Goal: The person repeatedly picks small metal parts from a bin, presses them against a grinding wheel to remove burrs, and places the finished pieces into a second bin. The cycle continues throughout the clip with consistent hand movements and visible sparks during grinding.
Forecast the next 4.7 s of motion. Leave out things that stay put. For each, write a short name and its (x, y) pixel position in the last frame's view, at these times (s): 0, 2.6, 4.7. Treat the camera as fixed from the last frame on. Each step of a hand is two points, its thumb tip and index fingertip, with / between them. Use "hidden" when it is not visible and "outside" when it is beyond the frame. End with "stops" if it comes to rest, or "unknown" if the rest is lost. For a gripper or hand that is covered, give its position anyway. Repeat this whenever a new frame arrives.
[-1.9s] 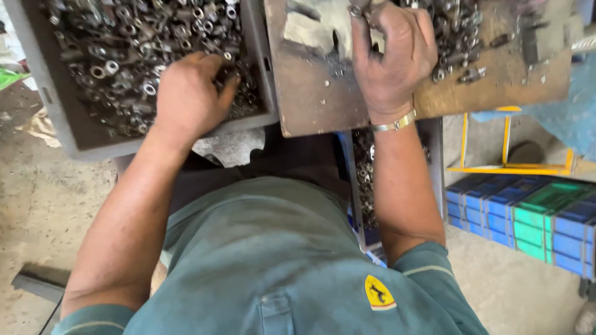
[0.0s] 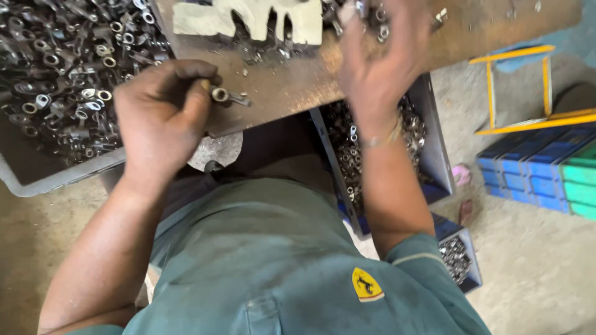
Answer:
left hand: (206, 74)/(217, 65) (110, 85)/(116, 65) (195, 86)/(180, 73)

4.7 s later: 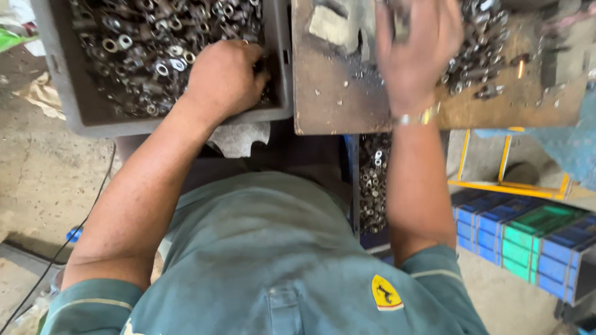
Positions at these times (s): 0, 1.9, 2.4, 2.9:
left hand: (258, 72)/(247, 56) (269, 69)/(256, 57) (282, 78)/(265, 68) (163, 4)/(161, 0)

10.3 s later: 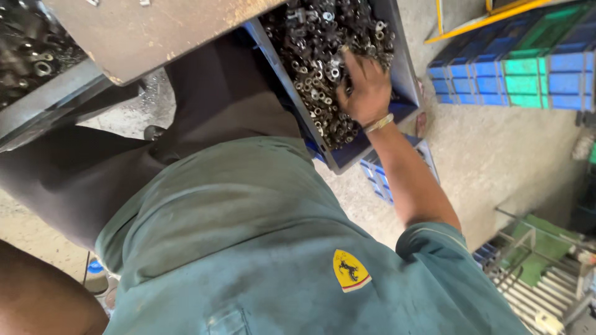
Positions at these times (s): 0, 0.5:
right hand: (344, 79)/(350, 39) (339, 111)/(353, 85)

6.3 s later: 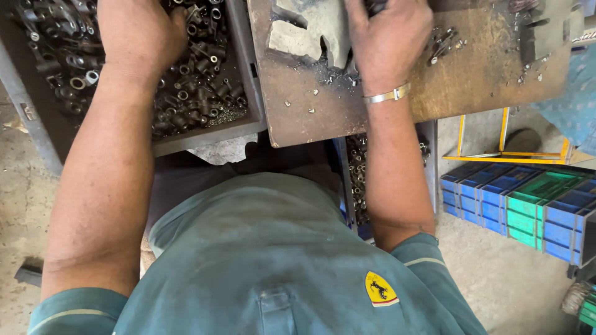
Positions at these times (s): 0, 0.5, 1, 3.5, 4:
small dark metal part: hidden hidden hidden (349, 81) (344, 93)
right hand: outside outside (382, 34)/(409, 28) (327, 62)/(341, 60) (323, 77)/(331, 75)

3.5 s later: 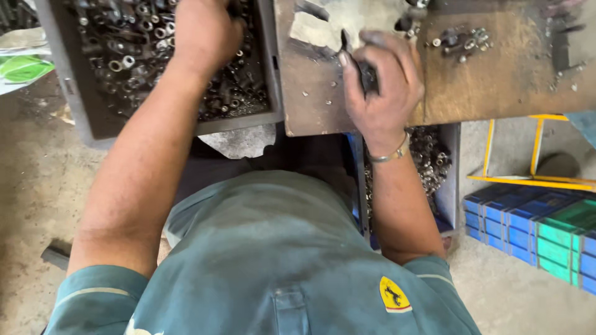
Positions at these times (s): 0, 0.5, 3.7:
small dark metal part: (368, 76) (362, 89) hidden
left hand: (230, 27)/(226, 17) (257, 37)/(257, 36) (137, 103)/(140, 90)
right hand: (347, 58)/(361, 54) (342, 73)/(350, 70) unknown

